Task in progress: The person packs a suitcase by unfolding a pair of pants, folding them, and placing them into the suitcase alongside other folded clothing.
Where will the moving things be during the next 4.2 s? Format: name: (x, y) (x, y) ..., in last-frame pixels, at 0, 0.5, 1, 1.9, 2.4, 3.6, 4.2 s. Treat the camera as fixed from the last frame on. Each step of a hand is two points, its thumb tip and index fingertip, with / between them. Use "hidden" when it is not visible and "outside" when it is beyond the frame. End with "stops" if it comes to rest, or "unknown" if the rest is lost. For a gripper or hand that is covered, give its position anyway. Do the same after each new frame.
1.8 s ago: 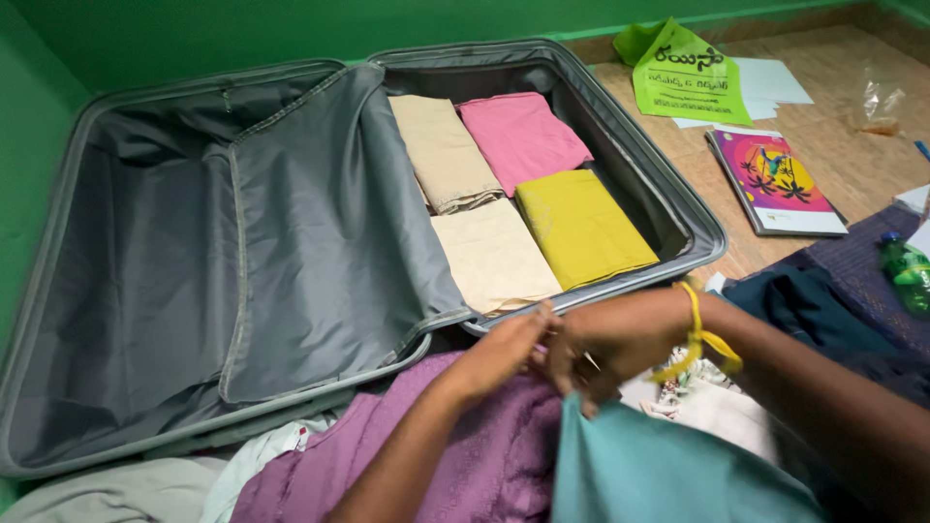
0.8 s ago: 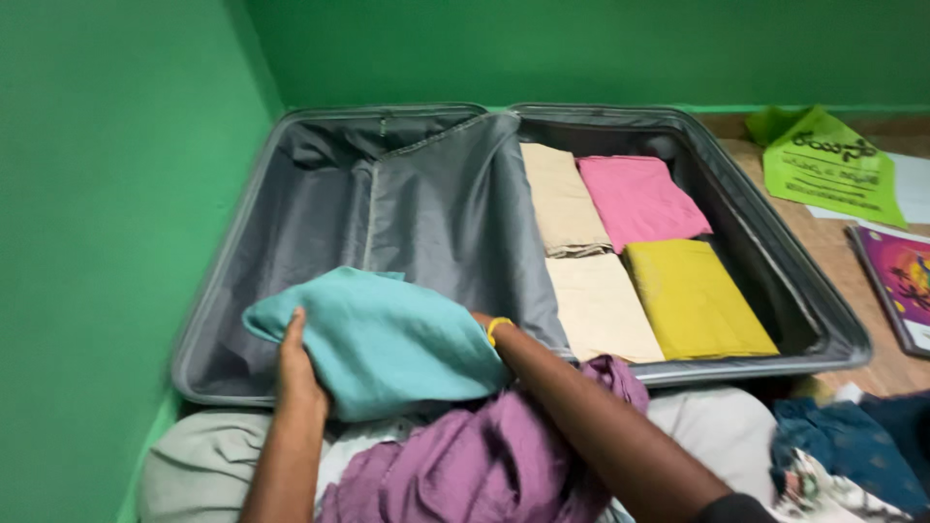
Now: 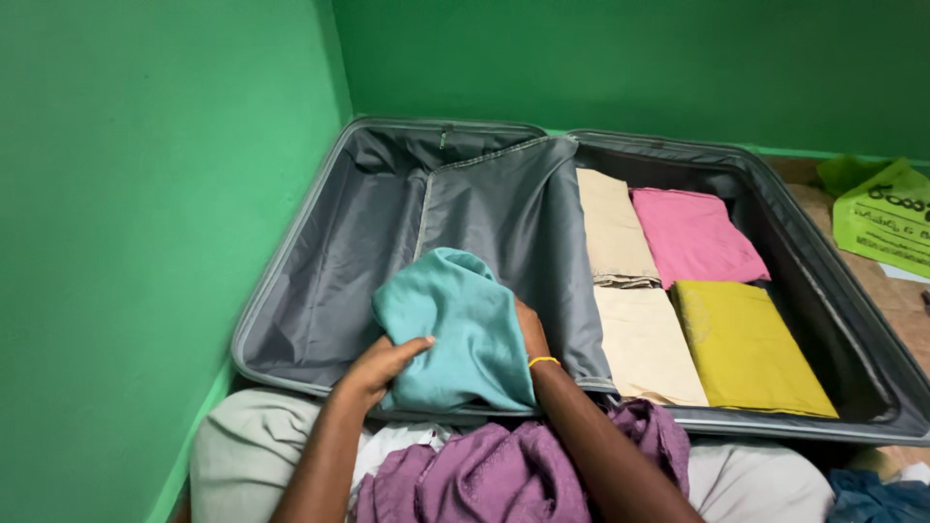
teal pants: (456, 328) (431, 328) (429, 334) (441, 322) (427, 298) (415, 290) (419, 278)
left hand: (429, 338)/(428, 327) (382, 303)/(398, 302) (368, 309)/(397, 304) (384, 287)/(407, 293) (374, 240)/(344, 228) (459, 306)/(448, 295) (448, 288)/(438, 281)
right hand: (488, 325)/(492, 299) (479, 329)/(492, 305) (481, 336)/(477, 338) (500, 275)/(502, 270) (505, 275)/(511, 270) (466, 312)/(463, 291) (473, 310)/(482, 296)

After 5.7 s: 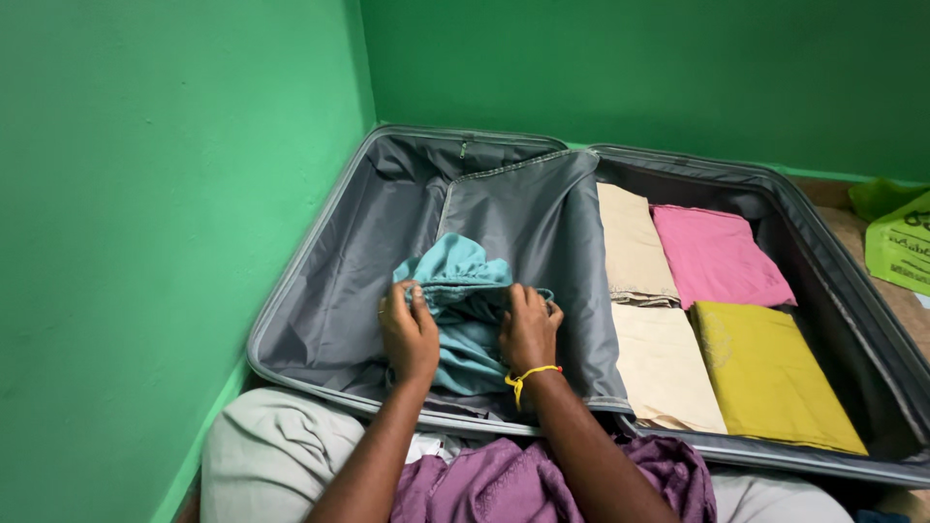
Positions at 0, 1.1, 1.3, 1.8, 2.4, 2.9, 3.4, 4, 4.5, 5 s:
teal pants: (462, 308) (449, 293) stops
left hand: (418, 290)/(417, 285) (477, 324)/(457, 296) (478, 327)/(458, 298) (480, 330)/(469, 313) (463, 318)/(447, 288) (458, 323)/(454, 293) (456, 326)/(450, 305) (455, 328)/(447, 308) (457, 328)/(448, 311) (447, 325)/(445, 304)
right hand: (507, 316)/(511, 296) (478, 311)/(491, 295) (482, 308)/(497, 293) (491, 304)/(501, 287) (487, 327)/(481, 292) (478, 321)/(478, 304) (475, 326)/(474, 311) (474, 326)/(473, 309) (477, 326)/(474, 308) (477, 331)/(465, 291)

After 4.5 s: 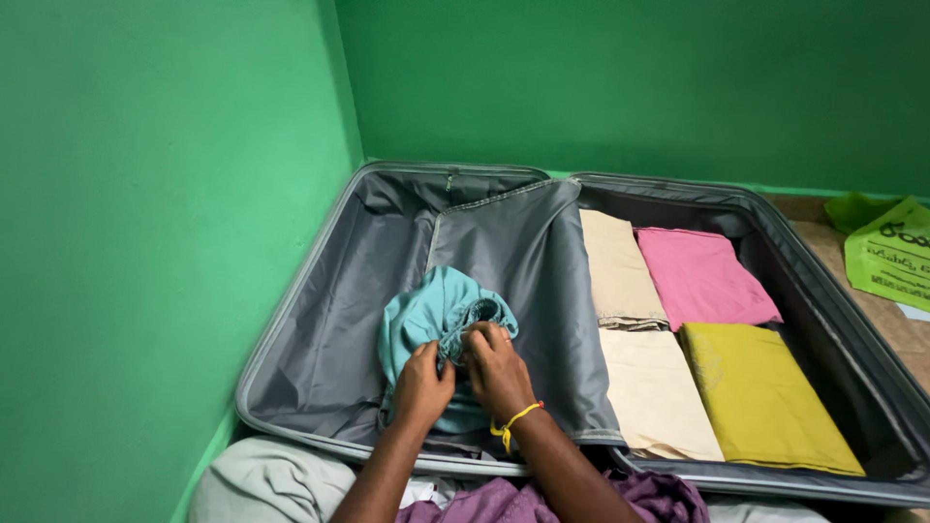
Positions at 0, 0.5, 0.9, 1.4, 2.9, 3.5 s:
teal pants: (439, 328) (440, 327) (437, 326) (438, 323) (441, 329) (480, 270)
left hand: (449, 358)/(439, 340) (439, 355)/(437, 334) (447, 360)/(447, 336) (447, 358)/(446, 336) (449, 364)/(446, 345) (420, 301)/(415, 290)
right hand: (468, 356)/(464, 338) (469, 361)/(455, 322) (471, 360)/(454, 331) (471, 361)/(453, 327) (477, 355)/(459, 329) (509, 113)/(493, 81)

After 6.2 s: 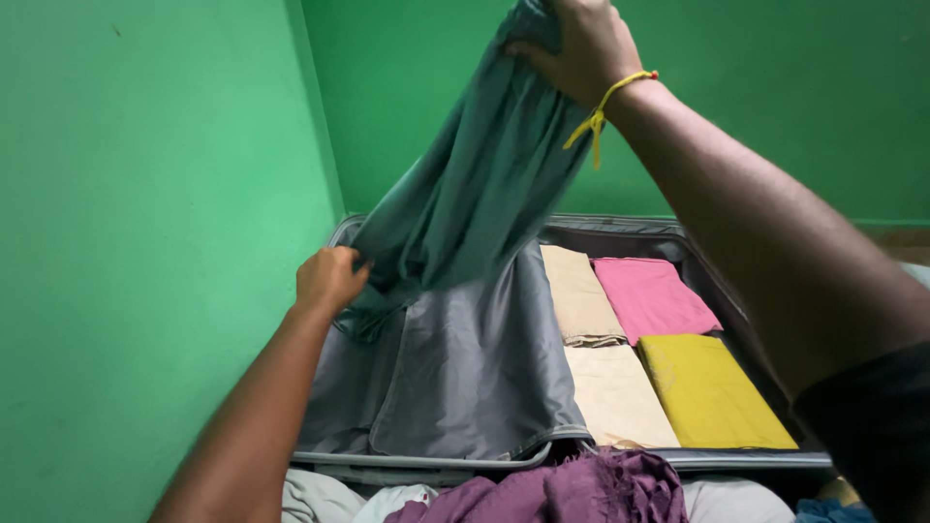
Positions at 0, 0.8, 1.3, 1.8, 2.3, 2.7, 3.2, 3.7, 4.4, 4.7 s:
teal pants: (465, 189) (467, 238) (477, 277) (461, 333) (449, 345) (447, 325) (450, 345) stops
left hand: (369, 264)/(360, 260) (436, 350)/(420, 332) (462, 304)/(434, 283) (451, 245)/(450, 233) (455, 264)/(450, 252) (399, 255)/(404, 239) (450, 253)/(457, 248) (444, 257)/(453, 261) (438, 254)/(444, 250) (444, 262)/(451, 253)
right hand: (516, 55)/outside (477, 104)/(496, 53) (459, 174)/(472, 127) (433, 232)/(438, 206) (486, 256)/(469, 267) (520, 247)/(518, 239) (458, 248)/(449, 223) (460, 264)/(442, 236) (470, 258)/(455, 239) (469, 261)/(451, 228)

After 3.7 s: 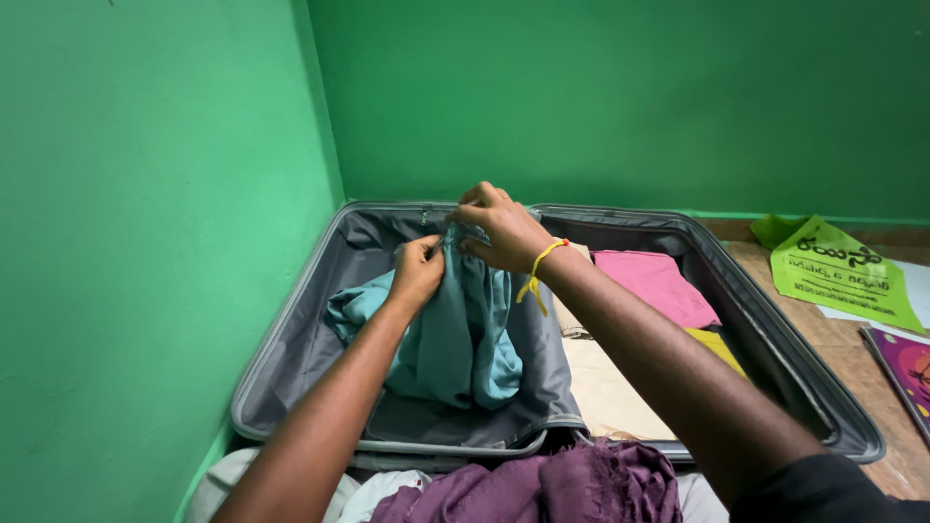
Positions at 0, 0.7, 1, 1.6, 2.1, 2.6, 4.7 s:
teal pants: (450, 331) (452, 328) (450, 326) (476, 250) (489, 223) (500, 198) (485, 148)
left hand: (449, 243)/(457, 247) (442, 239)/(448, 236) (448, 248)/(456, 239) (418, 285)/(414, 272) (428, 306)/(434, 285) (391, 239)/(382, 235) (408, 264)/(397, 264)
right hand: (465, 248)/(448, 219) (475, 243)/(460, 224) (474, 247)/(457, 213) (511, 116)/(510, 89) (537, 67)/(540, 35) (609, 28)/(606, 1) unknown

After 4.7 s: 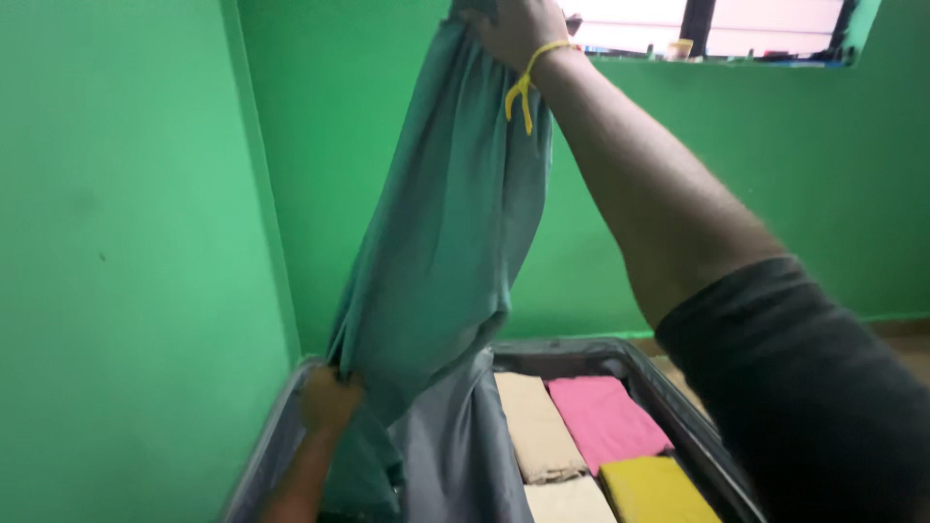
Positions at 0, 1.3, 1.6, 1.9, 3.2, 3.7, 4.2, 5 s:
teal pants: (433, 261) (461, 336) (453, 322) (487, 318) (529, 326) (598, 345) (606, 397) (512, 399)
left hand: (364, 379)/(353, 380) (320, 343)/(318, 341) (301, 321)/(297, 318) (343, 375)/(337, 368) (332, 518)/(339, 503) (368, 448)/(369, 436) (367, 448)/(361, 437) (273, 381)/(243, 387)

